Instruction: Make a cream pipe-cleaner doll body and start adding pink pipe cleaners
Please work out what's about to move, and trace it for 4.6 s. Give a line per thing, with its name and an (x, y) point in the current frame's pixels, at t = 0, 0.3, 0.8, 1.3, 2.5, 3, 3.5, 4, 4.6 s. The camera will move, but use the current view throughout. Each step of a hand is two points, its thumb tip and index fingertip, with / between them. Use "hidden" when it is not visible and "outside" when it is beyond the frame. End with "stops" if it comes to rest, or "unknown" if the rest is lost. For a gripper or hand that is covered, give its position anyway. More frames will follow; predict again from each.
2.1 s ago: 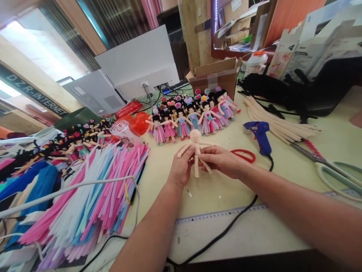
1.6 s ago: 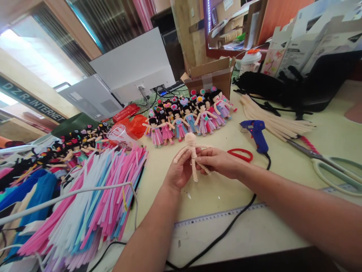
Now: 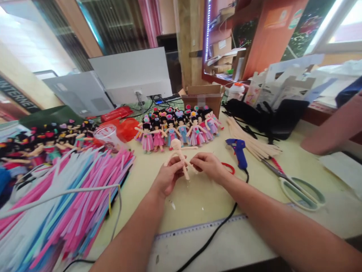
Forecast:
cream pipe-cleaner doll body: (180, 155) (180, 156) (178, 158) (180, 157) (182, 147) (185, 143) (175, 155) stops
left hand: (187, 162)/(186, 159) (187, 164)/(186, 155) (183, 157)/(183, 160) (182, 155)/(182, 158) (183, 160)/(182, 157) (177, 159)/(178, 156) (182, 154)/(183, 157) (182, 157)/(184, 158) (182, 157)/(183, 159)
right hand: (189, 162)/(193, 166) (186, 161)/(193, 168) (180, 173)/(188, 176) (180, 176)/(188, 179) (185, 164)/(191, 166) (190, 157)/(194, 160) (190, 161)/(195, 167) (248, 124)/(247, 126) (241, 130)/(242, 130)

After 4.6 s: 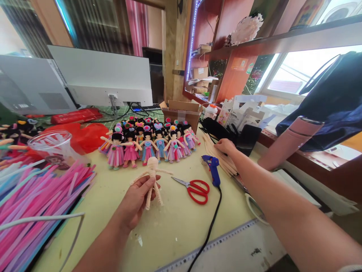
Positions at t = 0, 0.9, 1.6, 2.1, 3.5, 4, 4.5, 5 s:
cream pipe-cleaner doll body: (153, 175) (152, 175) (152, 175) (152, 175) (150, 175) (148, 175) (147, 173) (130, 168)
long cream pipe cleaner: hidden hidden hidden hidden (228, 154) (218, 153) (234, 136) (209, 227)
left hand: (158, 177)/(159, 179) (159, 176)/(159, 179) (158, 176)/(158, 179) (157, 176)/(159, 179) (157, 176)/(158, 177) (156, 175)/(157, 177) (153, 174)/(155, 176) (140, 167)/(139, 169)
right hand: (215, 147)/(216, 147) (215, 147)/(216, 146) (214, 146)/(217, 148) (214, 150)/(216, 149) (237, 158)/(236, 161) (220, 157)/(223, 153) (238, 133)/(235, 140) (193, 206)/(187, 199)

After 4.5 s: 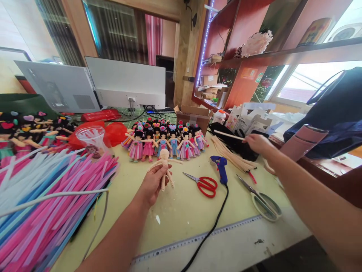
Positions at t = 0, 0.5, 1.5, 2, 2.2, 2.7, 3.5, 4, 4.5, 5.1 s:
cream pipe-cleaner doll body: (165, 165) (153, 158) (166, 168) stops
long cream pipe cleaner: (240, 139) (216, 211) (172, 220) (171, 220) (169, 218) stops
blue hot glue gun: (221, 165) (221, 165) (221, 164) (209, 151) (199, 157) (192, 168) (190, 170) (194, 167) (191, 168) (189, 170)
left hand: (170, 165)/(171, 168) (160, 158)/(159, 160) (171, 171)/(172, 168) (169, 168)/(170, 169) (168, 168)/(169, 168) (170, 168)/(171, 169) (171, 169)/(169, 172) (169, 167)/(170, 168) (170, 168)/(169, 170) (172, 170)/(169, 174)
right hand: (245, 137)/(242, 142) (203, 193)/(198, 188) (213, 165)/(216, 167) (198, 157)/(199, 154) (188, 163)/(189, 162) (181, 175)/(183, 174) (180, 177)/(183, 178) (183, 172)/(180, 168) (181, 175)/(184, 177) (179, 177)/(183, 179)

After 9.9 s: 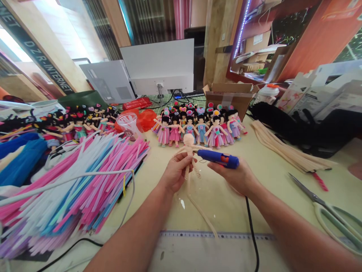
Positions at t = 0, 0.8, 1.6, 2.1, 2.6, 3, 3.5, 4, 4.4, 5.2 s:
cream pipe-cleaner doll body: (189, 151) (181, 149) (179, 147) (191, 154) (196, 157) (199, 159) stops
long cream pipe cleaner: (193, 203) (197, 207) (225, 178) (227, 157) (227, 172) (236, 177) (238, 177) (241, 178) (244, 180) (241, 181)
blue hot glue gun: (219, 159) hidden (255, 153) stops
left hand: (195, 155)/(193, 156) (188, 149)/(184, 153) (185, 148)/(183, 152) (195, 158)/(191, 158) (202, 160)/(198, 162) (205, 162)/(201, 164) (206, 163)/(201, 163) (204, 158)/(199, 161) stops

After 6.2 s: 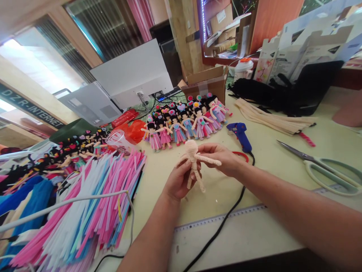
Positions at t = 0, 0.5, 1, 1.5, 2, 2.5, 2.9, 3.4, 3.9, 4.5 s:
long cream pipe cleaner: (199, 163) (185, 183) (185, 181) (191, 158) (195, 157) (195, 157) (191, 156) (192, 159) (189, 174) (188, 178)
left hand: (194, 159)/(195, 162) (192, 155)/(190, 158) (197, 159)/(192, 159) (195, 156)/(190, 157) (196, 157)/(192, 156) (198, 158)/(195, 155) (195, 156)/(194, 154) (196, 157)/(196, 158) stops

